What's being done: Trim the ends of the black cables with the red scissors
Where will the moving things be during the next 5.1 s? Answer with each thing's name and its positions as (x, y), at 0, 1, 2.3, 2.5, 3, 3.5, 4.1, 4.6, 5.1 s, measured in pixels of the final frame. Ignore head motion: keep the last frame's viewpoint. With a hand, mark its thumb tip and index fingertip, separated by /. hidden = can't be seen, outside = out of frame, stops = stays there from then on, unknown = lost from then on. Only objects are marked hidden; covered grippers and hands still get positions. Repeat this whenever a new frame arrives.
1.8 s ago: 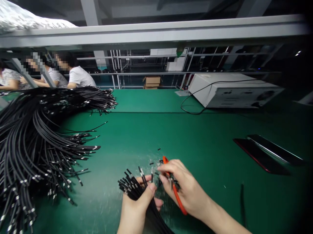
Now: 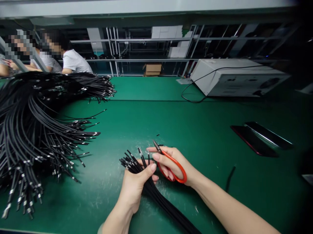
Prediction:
small bundle of black cables: (153, 192) (156, 195) (154, 193) (154, 193) (154, 194) (155, 193) (155, 194) (158, 195) (156, 193)
single black cable: hidden hidden hidden hidden hidden hidden (165, 185) (180, 176) (196, 167)
left hand: (155, 163)/(153, 163) (154, 164)/(152, 164) (150, 163)/(149, 162) (151, 163)/(150, 163) (151, 164)/(149, 162) (154, 164)/(151, 163) (155, 166)/(153, 165) (150, 161)/(148, 155) (152, 165)/(148, 158)
right hand: (154, 153)/(149, 153) (155, 155)/(153, 159) (156, 163)/(160, 155) (156, 159)/(159, 155) (161, 155)/(166, 159) (155, 155)/(152, 155) (157, 156)/(156, 161) unknown

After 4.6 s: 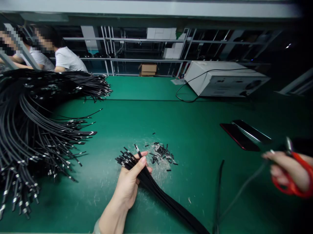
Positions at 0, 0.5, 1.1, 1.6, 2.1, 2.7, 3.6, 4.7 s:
red-handled scissors: hidden hidden (162, 152) (155, 159) (159, 158) (162, 165) (159, 163) (165, 160)
single black cable: (170, 168) (184, 152) stops
left hand: (147, 157)/(145, 152) (149, 161)/(144, 155) (149, 159)/(147, 156) (147, 158)/(146, 159) (147, 158)/(144, 156) (145, 157)/(143, 155) (147, 158)/(145, 157) (149, 160)/(148, 160)

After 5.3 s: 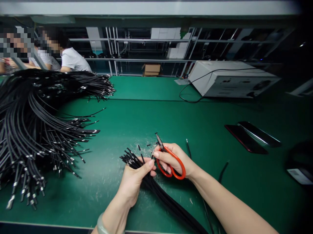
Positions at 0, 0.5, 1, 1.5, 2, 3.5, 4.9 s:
red-handled scissors: (168, 158) (169, 162) (160, 169) (163, 165) (171, 165) (169, 162) (234, 166)
single black cable: hidden hidden hidden hidden hidden (157, 177) (210, 171)
left hand: (152, 160)/(152, 160) (156, 167)/(159, 168) (156, 163)/(152, 165) (155, 163)/(155, 164) (152, 161)/(153, 162) (155, 163)/(153, 162) (151, 160)/(150, 157)
right hand: (154, 153)/(156, 155) (154, 155)/(153, 158) (152, 158)/(155, 159) (155, 155)/(161, 161) (159, 162)/(168, 159) (153, 156)/(153, 158) (199, 147)/(200, 148)

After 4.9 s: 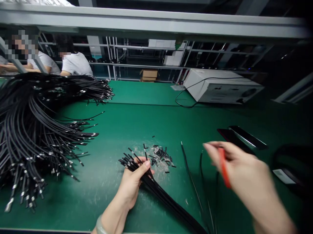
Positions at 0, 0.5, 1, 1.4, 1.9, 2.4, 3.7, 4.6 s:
red-handled scissors: (224, 166) (166, 146) (164, 157) (161, 160) (165, 166) (160, 165) (163, 162) (166, 171)
left hand: (149, 161)/(148, 159) (151, 164)/(148, 162) (150, 163)/(148, 161) (149, 160)/(148, 162) (146, 159)/(147, 161) (147, 160)/(148, 162) (149, 164)/(152, 165) (152, 164)/(150, 168)
right hand: (193, 148)/(194, 149) (153, 141)/(156, 146) (150, 150)/(150, 142) (150, 153)/(151, 145) (154, 164)/(159, 157) (154, 162)/(159, 160) (150, 156)/(151, 163) (157, 168)/(167, 165)

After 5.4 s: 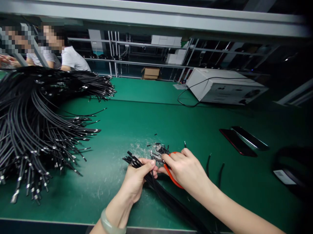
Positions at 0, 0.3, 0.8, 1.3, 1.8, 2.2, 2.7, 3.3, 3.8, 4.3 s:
red-handled scissors: (168, 168) (167, 164) (166, 161) (171, 160) (170, 160) (172, 161) (171, 162) (171, 164) (167, 160) (167, 164)
right hand: (159, 164)/(168, 162) (162, 161)/(167, 159) (168, 155)/(169, 159) (156, 154)/(158, 159) (156, 153)/(154, 157) (156, 156)/(158, 158) (156, 155)/(156, 157) (160, 157)/(163, 157) (161, 157)/(164, 155) (162, 158)/(170, 160)

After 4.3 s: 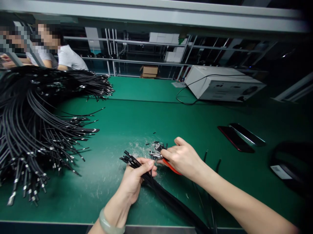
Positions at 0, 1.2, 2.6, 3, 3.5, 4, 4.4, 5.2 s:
red-handled scissors: (165, 162) (169, 162) (165, 159) (165, 160) (172, 164) (244, 172) (162, 147) (167, 150)
single black cable: hidden hidden hidden hidden (158, 175) (182, 166) (199, 158) (199, 158)
left hand: (153, 161)/(152, 162) (154, 161)/(153, 161) (153, 160)/(155, 161) (153, 161)/(155, 161) (155, 162)/(158, 163) (150, 156)/(148, 156) (152, 158)/(150, 159) (153, 159)/(151, 160)
right hand: (161, 156)/(168, 158) (154, 154)/(155, 158) (163, 152)/(166, 155) (160, 155)/(161, 154) (159, 151)/(159, 156) (226, 149)/(240, 163) (149, 139)/(151, 133) (152, 143)/(154, 137)

